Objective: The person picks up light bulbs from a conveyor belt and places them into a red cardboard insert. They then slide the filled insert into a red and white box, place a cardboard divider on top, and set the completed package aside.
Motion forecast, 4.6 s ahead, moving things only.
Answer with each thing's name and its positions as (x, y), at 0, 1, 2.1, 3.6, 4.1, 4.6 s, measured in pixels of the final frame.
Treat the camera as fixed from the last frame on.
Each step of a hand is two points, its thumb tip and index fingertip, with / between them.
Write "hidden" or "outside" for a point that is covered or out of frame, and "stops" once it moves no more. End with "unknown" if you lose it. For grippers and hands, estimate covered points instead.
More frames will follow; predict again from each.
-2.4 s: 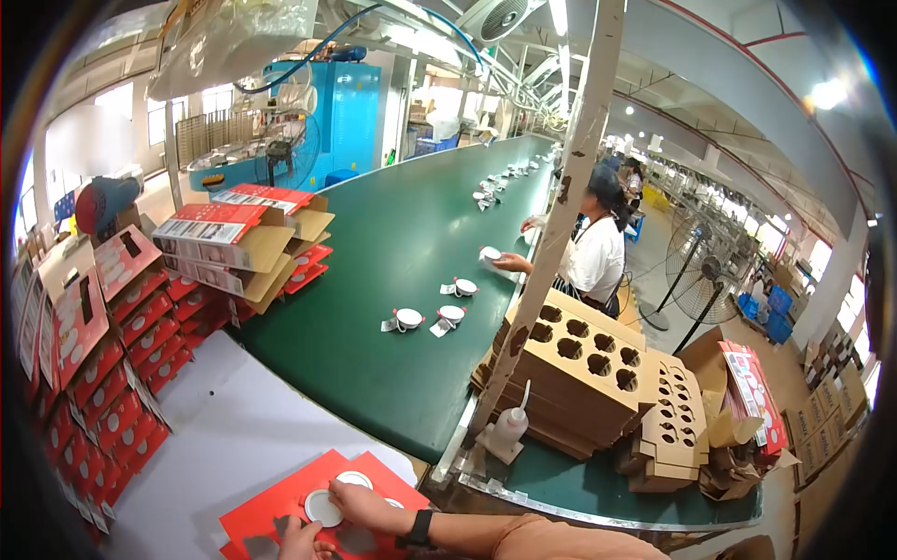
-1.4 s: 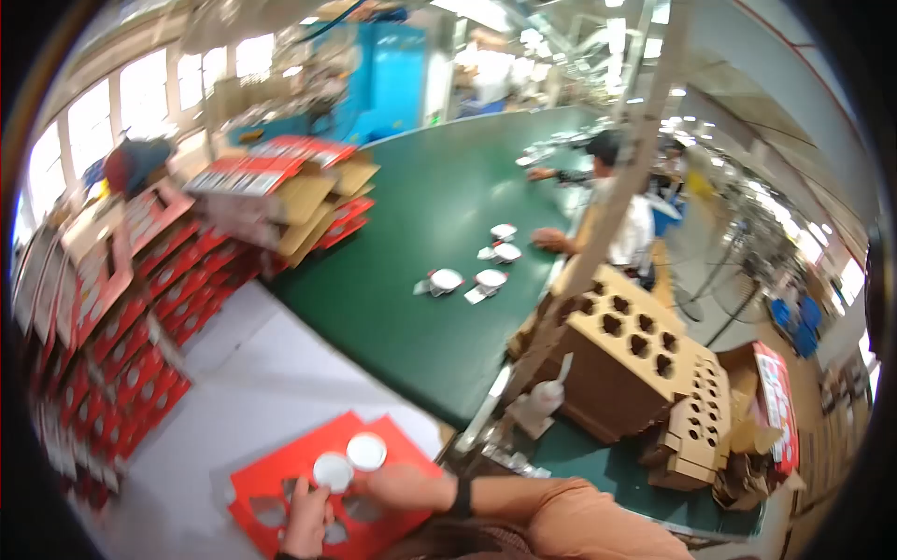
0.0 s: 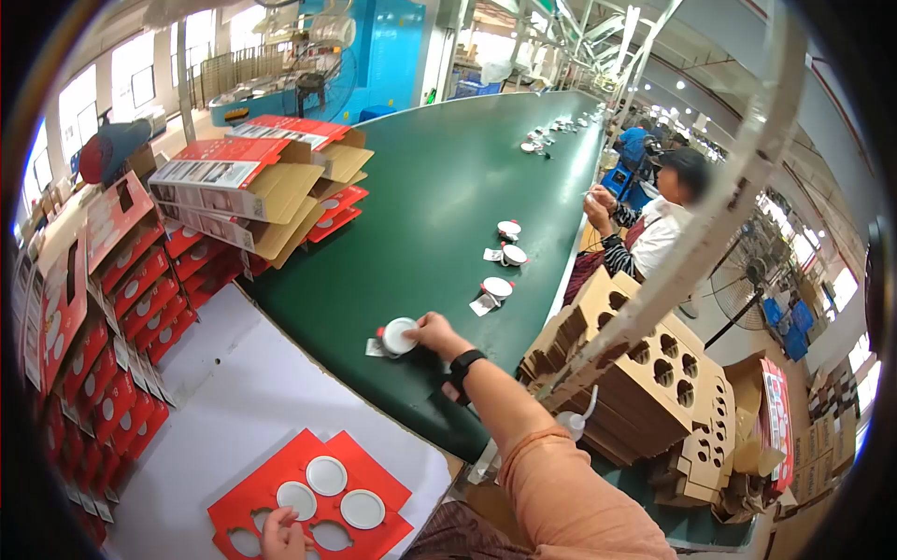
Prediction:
red cardboard insert: (311, 510) (310, 535) (310, 535) (319, 514) (318, 511) (313, 522)
round white light bulb: (399, 336) outside outside (351, 536) (347, 535) (341, 533)
left hand: (293, 526)/(283, 509) outside/(350, 535) outside/(345, 532) (349, 550)/(339, 538) (345, 542)/(341, 533) (344, 542)/(335, 537)
right hand: (402, 333)/(417, 327) outside (389, 551)/(380, 529) (362, 523)/(359, 511) (359, 525)/(353, 515) (394, 553)/(359, 535)

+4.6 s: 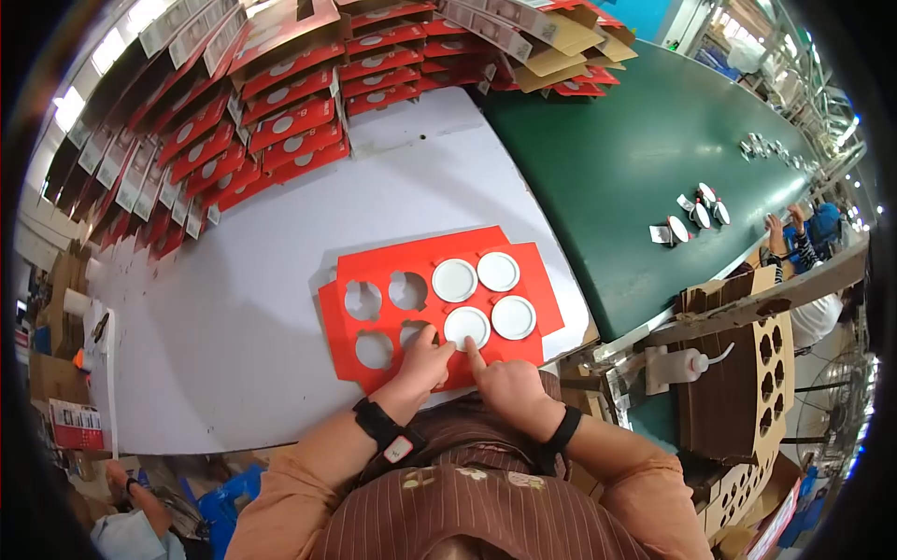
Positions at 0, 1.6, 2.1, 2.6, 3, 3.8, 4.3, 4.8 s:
round white light bulb: (677, 230) (677, 230) (677, 230) (665, 236) (626, 229) (503, 346) (493, 371) (479, 312)

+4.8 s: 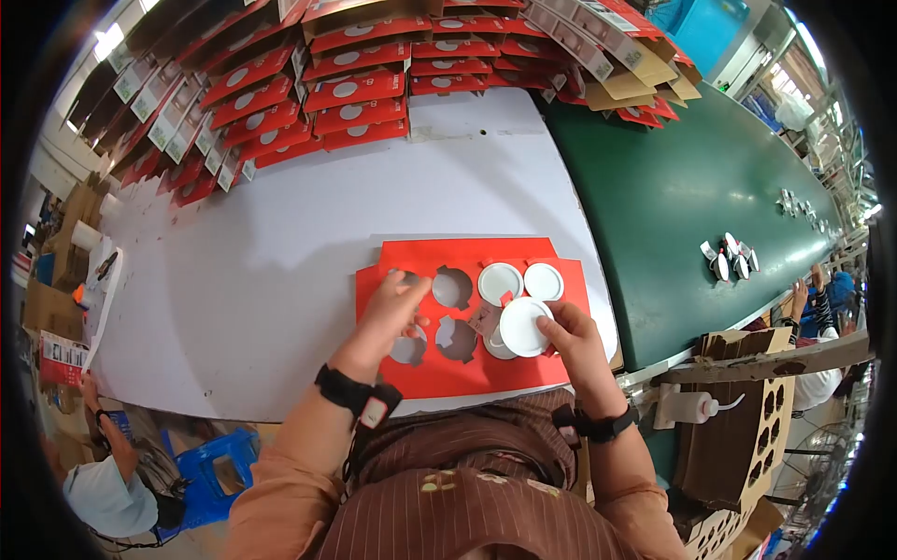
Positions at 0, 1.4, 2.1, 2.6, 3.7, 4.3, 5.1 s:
red cardboard insert: (471, 314) (493, 335) (481, 297) (477, 291) (482, 289) (470, 277) (470, 277)
round white light bulb: (526, 326) (475, 313) (458, 261) stops
round white light bulb: (720, 266) (720, 266) (720, 266) (720, 266) (642, 236) (506, 356) (490, 390)
left hand: (436, 284)/(421, 281) (461, 327)/(452, 304) (436, 289)/(423, 267) (427, 278)/(419, 260) (425, 285)/(418, 254) (486, 368)/(499, 333) (466, 407)/(492, 360)
right hand: (539, 317)/(537, 309) (492, 321)/(497, 296) (563, 306)/(562, 293) (695, 281)/(699, 298) (640, 241)/(634, 231) (523, 375)/(527, 340) (480, 363)/(465, 343)

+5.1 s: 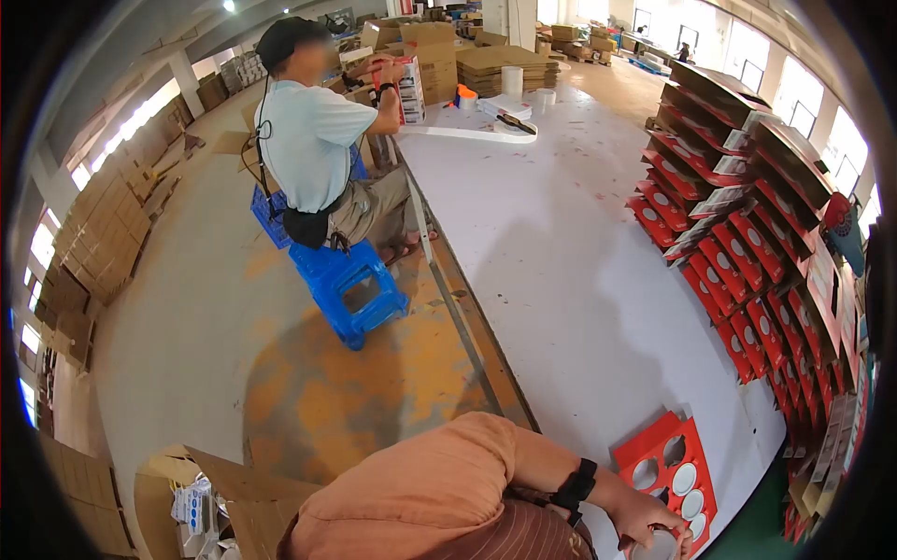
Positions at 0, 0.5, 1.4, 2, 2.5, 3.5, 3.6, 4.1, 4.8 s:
red cardboard insert: (670, 479) (670, 479) (663, 490) (659, 490) (658, 491) (654, 493) (652, 494) (651, 495) (667, 490)
round white light bulb: (656, 546) (654, 548) (666, 539) (662, 498) (657, 498) (651, 496) (652, 496) (647, 497) (672, 490)
left hand: (644, 540)/(675, 537) (645, 538)/(670, 533) (652, 477)/(649, 474) (651, 486)/(647, 473) (646, 494)/(645, 480) (642, 494)/(641, 482) (641, 493)/(640, 480) (643, 493)/(637, 483) (656, 482)/(659, 474)
right hand: (668, 532)/(669, 516) (665, 557)/(666, 547) (668, 547)/(665, 543) (664, 507)/(667, 509) (664, 505)/(669, 508) (644, 512)/(652, 511) (641, 513)/(650, 510) (616, 532)/(642, 510) outside

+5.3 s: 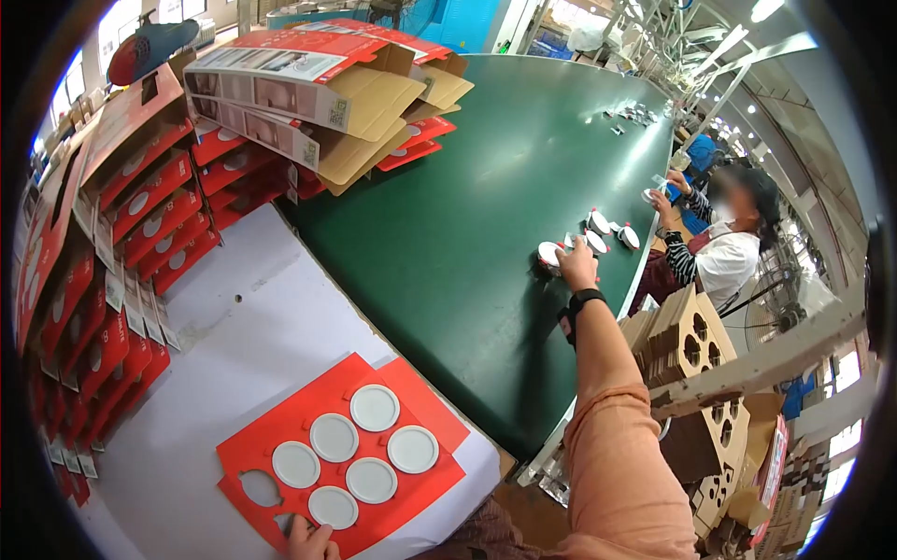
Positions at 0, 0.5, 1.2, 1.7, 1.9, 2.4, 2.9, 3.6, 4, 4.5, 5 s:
red cardboard insert: (342, 459) (341, 458) (340, 464) (338, 465) (338, 465) (338, 465) (338, 465) (342, 447) (363, 466) (386, 480) (385, 482)
round white light bulb: (334, 437) (334, 437) (334, 437) (334, 437) (334, 437) (334, 437) (334, 437) (334, 437) (358, 441) (376, 457) (374, 464)
round white light bulb: (371, 480) (371, 480) (371, 480) (371, 480) (371, 480) (371, 480) (371, 480) (371, 480) (399, 469) (428, 480) (426, 477)
round white light bulb: (296, 463) (296, 463) (296, 463) (296, 463) (296, 463) (296, 463) (296, 463) (296, 463) (329, 475) (353, 491) (358, 504)
round white light bulb: (551, 256) (527, 264) (470, 370) outside outside outside outside (411, 555) (367, 541) (345, 548) (344, 544)
left hand: (331, 525)/(310, 529) (329, 528)/(311, 533) (337, 552)/(309, 523) outside outside outside outside (231, 489)/(209, 475) (269, 518)/(275, 503) (311, 554)/(311, 530) outside/(327, 552)
right hand: (558, 252)/(577, 240) (533, 278)/(544, 272) (484, 378)/(500, 373) outside outside outside outside/(409, 559) (424, 537)/(415, 530) (379, 527)/(379, 523) (355, 544)/(356, 526) (355, 544)/(357, 533)

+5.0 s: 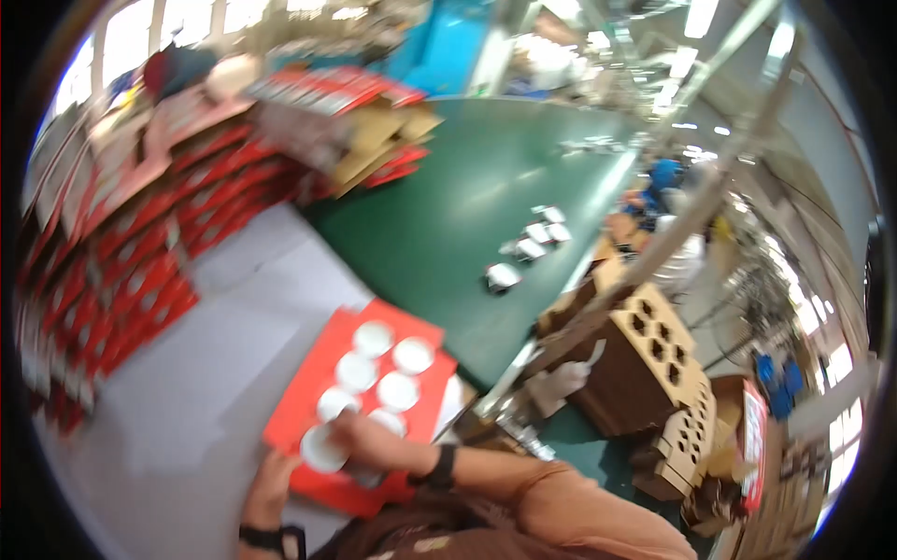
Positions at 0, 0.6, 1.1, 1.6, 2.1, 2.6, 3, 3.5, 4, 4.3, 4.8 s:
red cardboard insert: (364, 403) (362, 403) (363, 402) (364, 402) (318, 388) (313, 387) (314, 377) stops
round white light bulb: (324, 448) (324, 448) (323, 448) (324, 452) (272, 419) stops
round white light bulb: (502, 277) (502, 277) (502, 277) (502, 277) (502, 277) (482, 289) (387, 343) (349, 460) (389, 491) (364, 468) (351, 476)
left hand: (302, 462)/(308, 444) (311, 462)/(310, 437) (314, 465)/(313, 440) (320, 473)/(318, 445) (269, 444)/(262, 417) (234, 443)/(229, 424) (300, 425)/(288, 392) (341, 464)/(331, 427) (355, 490)/(348, 451) (345, 477)/(340, 444) (352, 482)/(343, 447)
right hand: (334, 443)/(337, 436) (339, 445)/(332, 425) (352, 454)/(327, 423) (368, 480)/(344, 465) (472, 301)/(489, 289) (480, 287)/(489, 290) (398, 343)/(396, 330) (367, 450)/(350, 426) (366, 464)/(366, 467) (369, 438)/(350, 436) (369, 465)/(356, 448)

